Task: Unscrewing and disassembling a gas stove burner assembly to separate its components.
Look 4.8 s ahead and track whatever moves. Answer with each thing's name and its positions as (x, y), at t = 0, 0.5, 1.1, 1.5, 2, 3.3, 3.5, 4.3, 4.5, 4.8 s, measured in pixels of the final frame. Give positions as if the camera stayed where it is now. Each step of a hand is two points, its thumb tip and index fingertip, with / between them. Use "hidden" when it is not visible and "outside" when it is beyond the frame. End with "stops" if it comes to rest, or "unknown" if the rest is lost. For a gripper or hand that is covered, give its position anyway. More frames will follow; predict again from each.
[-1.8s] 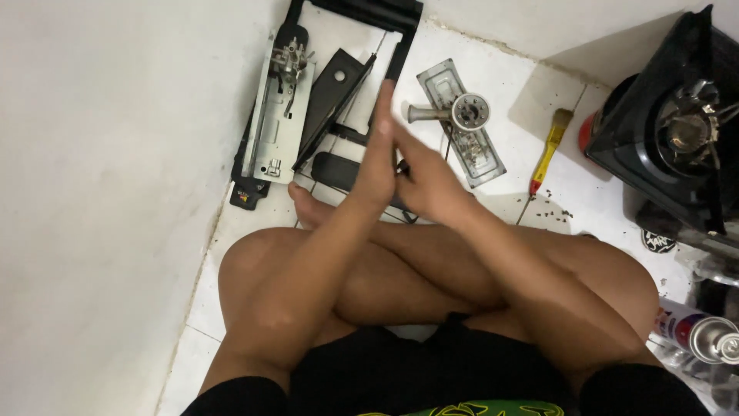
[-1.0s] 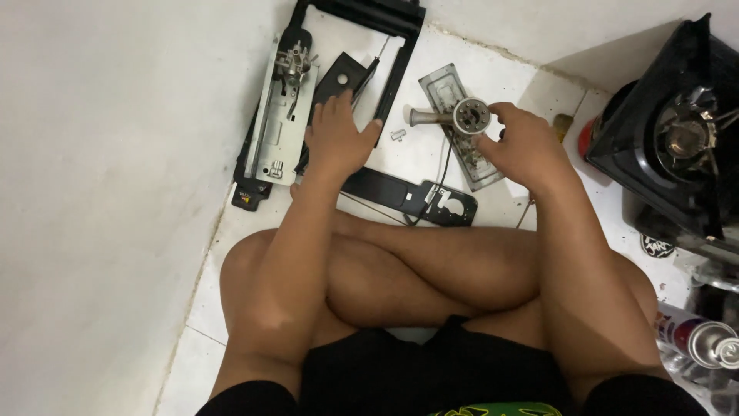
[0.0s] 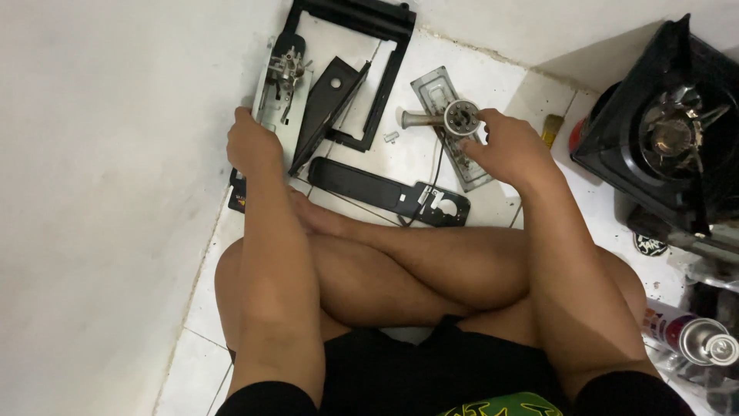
silver metal stove chassis with gas valve: (281, 109) (276, 107) (258, 42) (375, 66) (410, 72) (428, 73) stops
black canister cover with round hole: (326, 113) (326, 113) (326, 113) (326, 113) (326, 113) (282, 100) (292, 119) stops
black-handled screwdriver: hidden hidden hidden (440, 153) (464, 141) (483, 135) stops
left hand: (256, 126)/(247, 116) (248, 118)/(243, 112) (240, 83)/(220, 58) (365, 105)/(352, 78) (399, 103)/(385, 84) (281, 133)/(266, 113) (363, 132)/(361, 113) (376, 207)/(388, 181) (376, 212)/(385, 180) (376, 208)/(383, 167)
right hand: (467, 145)/(486, 119) (467, 147)/(484, 122) (457, 139)/(472, 116) (407, 161)/(422, 105) (436, 144)/(450, 102) (452, 131)/(463, 91) stops

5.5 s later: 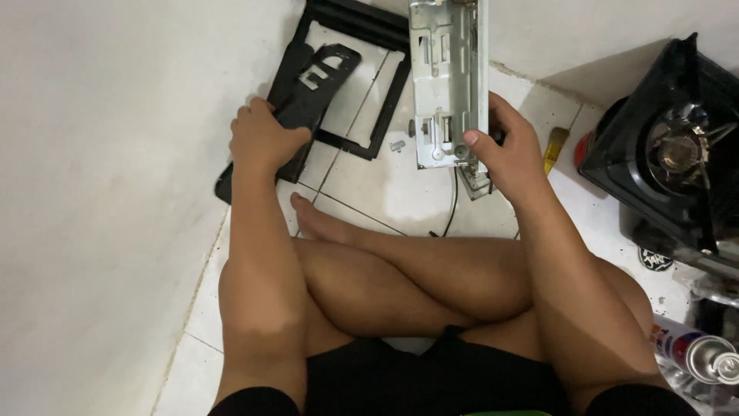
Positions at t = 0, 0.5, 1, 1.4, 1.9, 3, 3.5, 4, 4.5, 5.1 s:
silver metal stove chassis with gas valve: (449, 72) (441, 73) (437, 75) (428, 78) (397, 93) (386, 114) (351, 70) (323, 50) (300, 48) (299, 47)
long black front panel with knob cutout: (294, 118) (290, 116) (284, 120) (282, 139) (294, 148) stops
burner head on metal plate: (476, 183) (476, 183) (476, 183) (476, 183) (476, 183) (476, 183) (476, 183) (476, 183) (476, 183) (473, 97)
black-handled screwdriver: (498, 139) (492, 139) (490, 139) (485, 146) (444, 162) (470, 200) (486, 165) hidden hidden (486, 200)
left hand: (309, 132)/(268, 113) (293, 131)/(272, 122) (278, 137)/(265, 129) (323, 99)/(298, 86) (433, 106)/(371, 73) (308, 61)/(340, 56) (253, 87)/(275, 54) (236, 83)/(267, 44) (210, 83)/(241, 45) (207, 83)/(236, 45)
right hand: (466, 134)/(474, 97) (460, 136)/(471, 98) (456, 138)/(467, 102) (455, 146)/(464, 110) (414, 181)/(433, 124) (460, 176)/(432, 144) (521, 98)/(470, 97) (476, 160)/(470, 139) (453, 206)/(466, 213) (475, 170)/(484, 156)

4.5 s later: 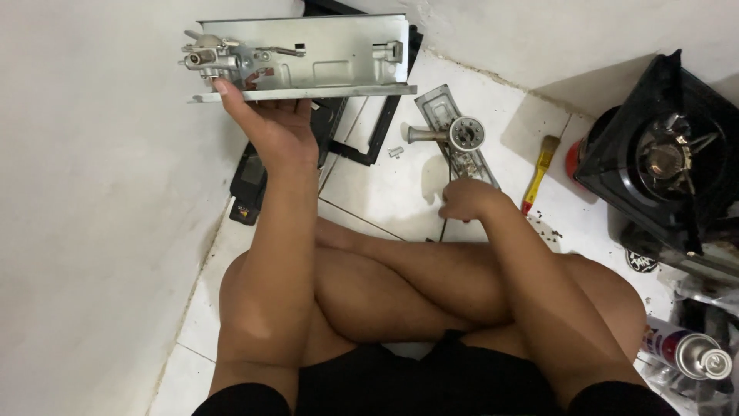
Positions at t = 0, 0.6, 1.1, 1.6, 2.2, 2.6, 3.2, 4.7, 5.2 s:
silver metal stove chassis with gas valve: (305, 60) (303, 58) (348, 81) (416, 91) (406, 91) (425, 84) (482, 66) (472, 71) (496, 58)
long black front panel with knob cutout: (322, 121) (322, 121) (322, 121) (322, 121) (322, 121) (322, 121) (303, 138) (301, 127) (290, 96)
burner head on metal plate: (461, 140) (468, 110) (443, 130) stops
black-handled screwdriver: hidden (482, 208) (474, 218) (452, 206) stops
left hand: (218, 92)/(247, 56) (215, 92)/(242, 56) (270, 89)/(300, 71) (350, 98)/(353, 67) (333, 107)/(350, 70) (339, 96)/(364, 67) (283, 130)/(273, 124) (281, 130)/(280, 133) (289, 85)/(306, 102)
right hand: (450, 214)/(463, 221) (471, 179)/(479, 165) (458, 189)/(442, 184) (518, 112)/(487, 107) (488, 148)/(472, 118) (496, 146)/(498, 124) (535, 129)/(548, 101) (531, 132)/(543, 103) (555, 124)/(566, 98)

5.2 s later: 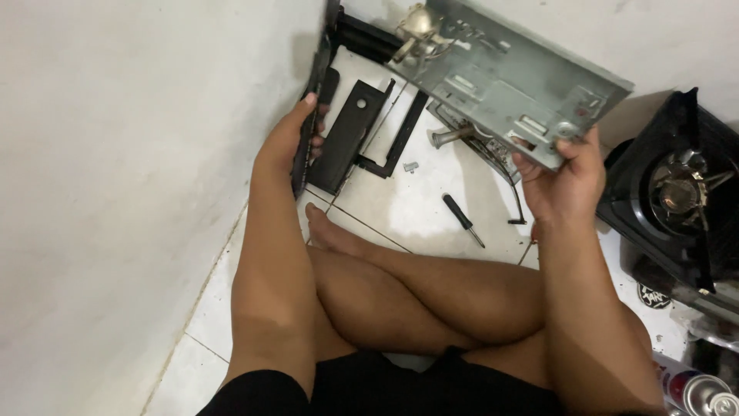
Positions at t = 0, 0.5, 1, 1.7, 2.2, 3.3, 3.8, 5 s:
silver metal stove chassis with gas valve: (510, 81) (554, 66) (605, 55) (546, 71) (598, 62) (576, 80) (567, 86) (576, 95)
long black front panel with knob cutout: (313, 104) (317, 87) (400, 114) (411, 126) (369, 79) (379, 105) (384, 106) (357, 103)
left hand: (313, 94)/(327, 111) (290, 80)/(335, 59) (361, 138)/(374, 87) (369, 146)/(388, 99) (336, 126)/(362, 101) (366, 124)/(398, 94) (372, 129)/(400, 87) (371, 121)/(354, 54)
right hand: (563, 145)/(574, 122) (600, 143)/(615, 137) (629, 148)/(633, 120) (598, 154)/(611, 116) (633, 150)/(644, 111) (643, 145)/(660, 114) (653, 146)/(666, 111) (660, 146)/(669, 117)

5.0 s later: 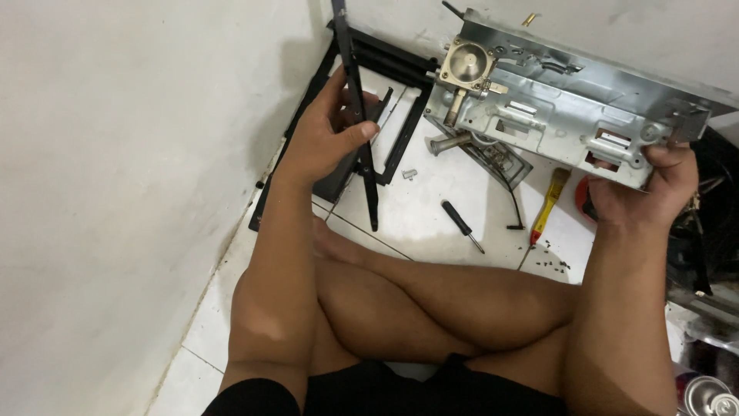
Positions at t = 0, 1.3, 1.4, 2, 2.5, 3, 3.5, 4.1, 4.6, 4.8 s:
silver metal stove chassis with gas valve: (572, 104) (533, 122) (534, 121) (555, 116) (565, 112) (560, 113) (565, 113) (554, 117) (572, 112) (560, 119)
long black front panel with knob cutout: (358, 113) (378, 127) (377, 126) (368, 111) (363, 119) (357, 120) (359, 109) (312, 129) (373, 118) (393, 126)
left hand: (371, 130)/(354, 65) (382, 127)/(396, 91) (379, 121)/(396, 93) (363, 127)/(369, 72) (363, 128)/(355, 62) (342, 92)/(327, 61) (337, 113)/(344, 68) (295, 92)/(317, 89) (346, 91)/(345, 75) (367, 103)/(370, 86)
right hand: (655, 154)/(663, 126) (620, 156)/(625, 120) (621, 156)/(625, 127) (640, 153)/(645, 120) (644, 157)/(647, 122) (641, 156)/(649, 137) (646, 155)/(650, 121) (635, 156)/(640, 127) (655, 154)/(656, 126) (645, 156)/(639, 124)

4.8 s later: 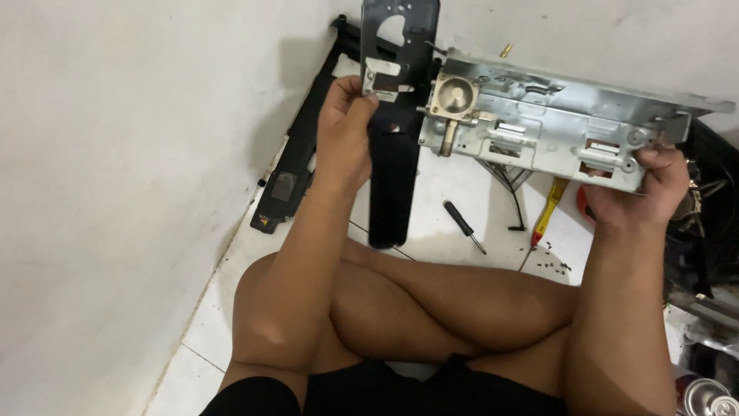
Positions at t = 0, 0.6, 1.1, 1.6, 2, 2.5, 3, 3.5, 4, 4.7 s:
silver metal stove chassis with gas valve: (563, 119) (556, 123) (556, 127) (554, 128) (563, 128) (563, 128) (538, 137) (541, 135) (541, 134) (535, 134)
long black front panel with knob cutout: (396, 125) (402, 138) (381, 156) (377, 156) (380, 117) (383, 72) (401, 62) (404, 62) (409, 61) (416, 67)
left hand: (370, 101)/(373, 84) (398, 128)/(400, 96) (353, 79)/(395, 90) (349, 84)/(374, 68) (369, 150)/(360, 54) (403, 134)/(392, 89) (409, 129)/(409, 103) (404, 122)/(418, 98) (399, 125)/(419, 97) (419, 135)/(421, 101)
right hand: (648, 158)/(642, 126) (642, 156)/(643, 131) (646, 156)/(635, 125) (645, 158)/(637, 128) (655, 159)/(644, 129) (657, 159)/(648, 124) (639, 161)/(625, 140) (648, 158)/(633, 139) (645, 156)/(635, 143) (637, 157)/(643, 156)

